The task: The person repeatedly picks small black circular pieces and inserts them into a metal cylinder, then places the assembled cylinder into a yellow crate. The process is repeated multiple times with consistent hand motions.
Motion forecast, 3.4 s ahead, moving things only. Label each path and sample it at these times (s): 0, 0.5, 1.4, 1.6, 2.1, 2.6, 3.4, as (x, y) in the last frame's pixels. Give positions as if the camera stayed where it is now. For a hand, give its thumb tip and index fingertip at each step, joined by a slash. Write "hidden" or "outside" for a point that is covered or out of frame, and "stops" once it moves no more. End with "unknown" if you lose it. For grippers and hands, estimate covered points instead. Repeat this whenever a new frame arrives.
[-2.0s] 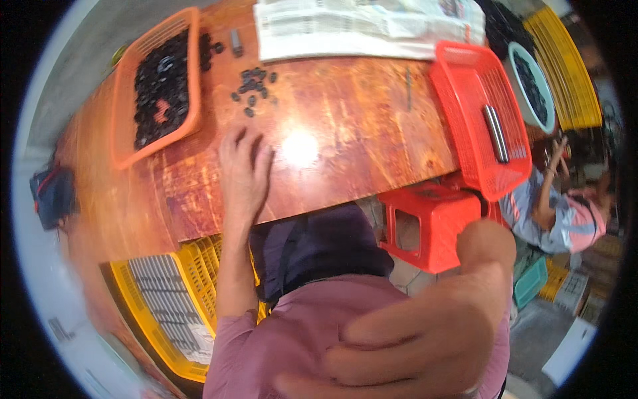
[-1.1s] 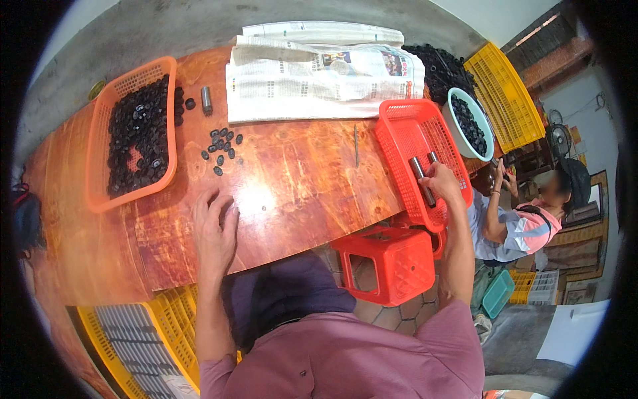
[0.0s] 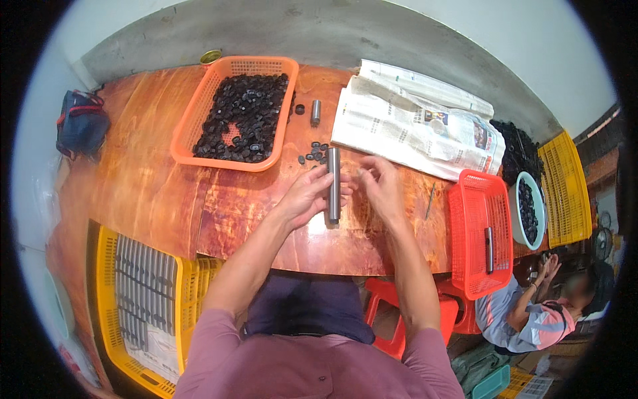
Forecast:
metal cylinder with side hole: (334, 185) (327, 188) (321, 182) (316, 177) (317, 179) (319, 182) (329, 192)
thin metal pick tool: (430, 201) (430, 201) (430, 201) (430, 201) (424, 196) (390, 200) (368, 176)
left hand: (335, 175)/(342, 166) (336, 181)/(340, 166) (322, 174)/(328, 163) (313, 163)/(323, 158) (312, 163)/(323, 159) (317, 166)/(327, 158) (329, 175)/(343, 168)
right hand: (360, 172)/(360, 162) (344, 167)/(344, 159) (350, 166)/(350, 163) (367, 162)/(367, 159) (430, 202)/(434, 204) (401, 204)/(404, 202) (383, 174)/(376, 170)

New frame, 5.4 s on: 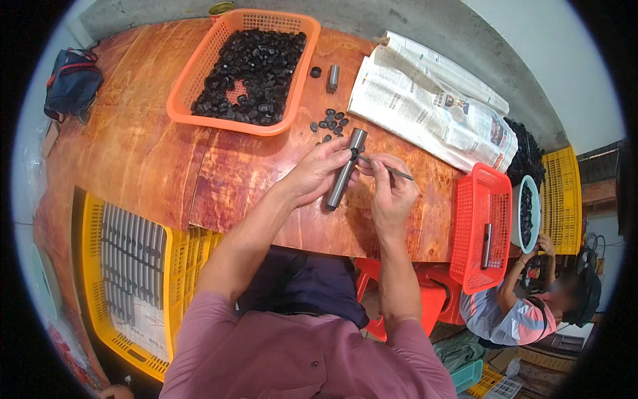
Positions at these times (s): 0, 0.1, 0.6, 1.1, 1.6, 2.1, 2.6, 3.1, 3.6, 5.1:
metal cylinder with side hole: (345, 170) (344, 169) (332, 155) (322, 144) (332, 152) (339, 160) (339, 164) (337, 179) (331, 181) (327, 177)
thin metal pick tool: (385, 168) (386, 167) (426, 166) (436, 176) (444, 184) stops
small black oval piece: (361, 146) (361, 146) (361, 146) (361, 146) (362, 149) (347, 146) (345, 148) hidden hidden hidden
left hand: (348, 149)/(360, 144) (348, 150)/(360, 144) (332, 134)/(342, 129) (317, 123)/(326, 119) (327, 133)/(340, 125) (338, 140)/(350, 130) (340, 141)/(351, 133) (346, 154)/(356, 164) (344, 156)/(353, 172) (330, 185)/(331, 169)
right hand: (377, 162)/(373, 158) (379, 161)/(374, 158) (422, 164)/(421, 155) (438, 177)/(436, 168) (364, 153)/(364, 143) (352, 156)/(357, 142) (352, 155)/(352, 145) (362, 146)/(361, 132) (357, 152)/(355, 139) (356, 163)/(350, 158)

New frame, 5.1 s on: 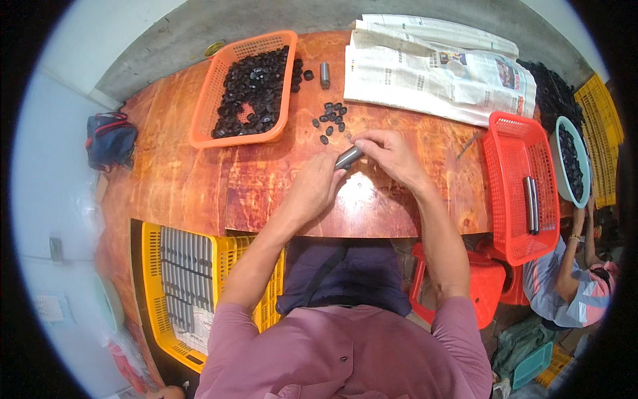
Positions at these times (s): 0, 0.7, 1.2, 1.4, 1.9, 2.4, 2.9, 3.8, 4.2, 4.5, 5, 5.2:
metal cylinder with side hole: (337, 166) (346, 173) (350, 174) (349, 173) (348, 175) (351, 179) (352, 163) (199, 326) (206, 317) stops
left hand: (341, 173)/(339, 157) (344, 184)/(346, 165) (347, 188)/(349, 167) (347, 186)/(350, 166) (350, 185)/(349, 168) (352, 191)/(351, 175) (352, 171)/(347, 152) (191, 329)/(194, 326) (202, 318)/(206, 316) (202, 313)/(208, 311) stops
right hand: (358, 145)/(355, 143) (368, 171)/(364, 163) (372, 176)/(370, 166) (370, 175)/(369, 164) (355, 137)/(361, 137) (352, 143)/(361, 143) (377, 123)/(377, 134) (385, 111)/(385, 121) (382, 113)/(384, 126) (380, 113)/(382, 126) (378, 115)/(384, 129) (376, 115)/(387, 131)

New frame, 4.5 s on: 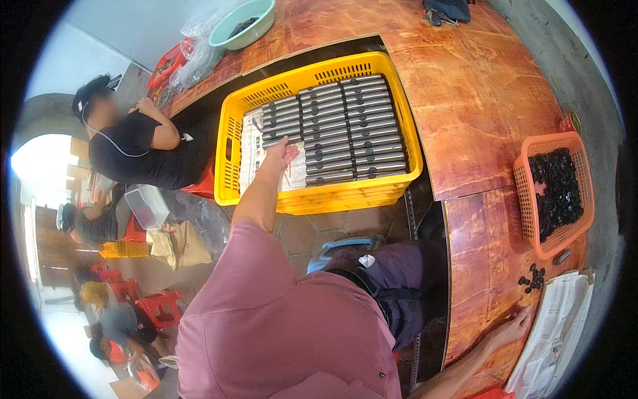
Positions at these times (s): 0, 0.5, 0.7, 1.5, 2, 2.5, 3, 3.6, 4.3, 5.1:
metal cylinder with side hole: outside outside outside outside outside outside outside outside (497, 339) (499, 337)
left hand: (286, 137)/(290, 143) (287, 136)/(293, 145) (288, 136)/(294, 145) (291, 137)/(296, 145) (335, 97)/(333, 102) (497, 266)/(504, 264) (496, 279)/(497, 280) (503, 271)/(501, 270) (505, 267)/(505, 267) (504, 272)/(504, 272)
right hand: (530, 308)/(519, 308) (529, 307)/(518, 311) (530, 306)/(516, 315) (527, 308)/(515, 312) (517, 297)/(509, 302) (489, 398)/outside outside outside (490, 341)/(501, 341) (490, 340)/(501, 343)

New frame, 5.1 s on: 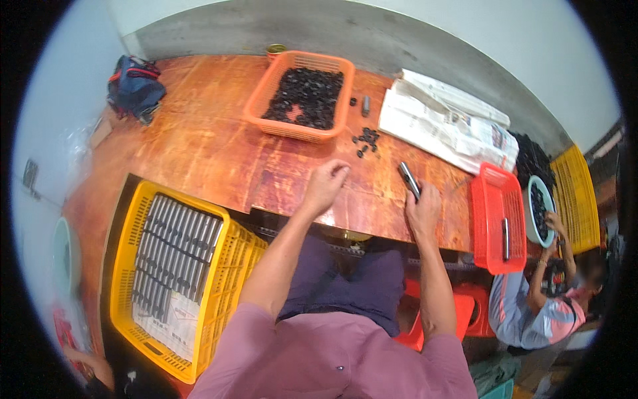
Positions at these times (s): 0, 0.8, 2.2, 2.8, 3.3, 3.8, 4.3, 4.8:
metal cylinder with side hole: (412, 184) (409, 183) (378, 194) (373, 199) (375, 200) (355, 192) (357, 192) (361, 198)
left hand: (346, 169)/(347, 169) (338, 177)/(340, 177) (380, 186)/(381, 181) (375, 191)/(378, 181) (376, 195)/(379, 181) (357, 183)/(362, 174) (358, 194)/(358, 171) (361, 208)/(367, 190)
right hand: (412, 192)/(420, 181) (410, 194)/(418, 185) (382, 207)/(389, 197) (387, 208)/(388, 207) (387, 207)/(388, 207) (372, 166)/(371, 157) (378, 173)/(379, 171) (387, 172)/(386, 170)

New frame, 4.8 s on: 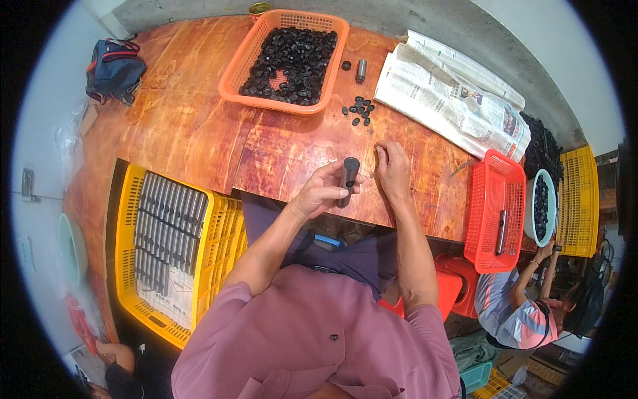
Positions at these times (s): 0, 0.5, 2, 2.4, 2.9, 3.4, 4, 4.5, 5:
small black oval piece: hidden hidden (379, 157) (360, 167) hidden hidden hidden hidden hidden
left hand: (346, 193)/(355, 172) (347, 171)/(354, 153) (352, 173)/(357, 155) (352, 175)/(357, 156) (337, 162)/(348, 165) (342, 159)/(351, 172) (343, 159)/(351, 171) (344, 162)/(351, 174) (348, 165)/(354, 173)
right hand: (381, 148)/(381, 146) (389, 144)/(390, 145) (381, 164)/(385, 156) (362, 175)/(364, 165) (355, 176)/(360, 162) (369, 165)/(369, 159) stops

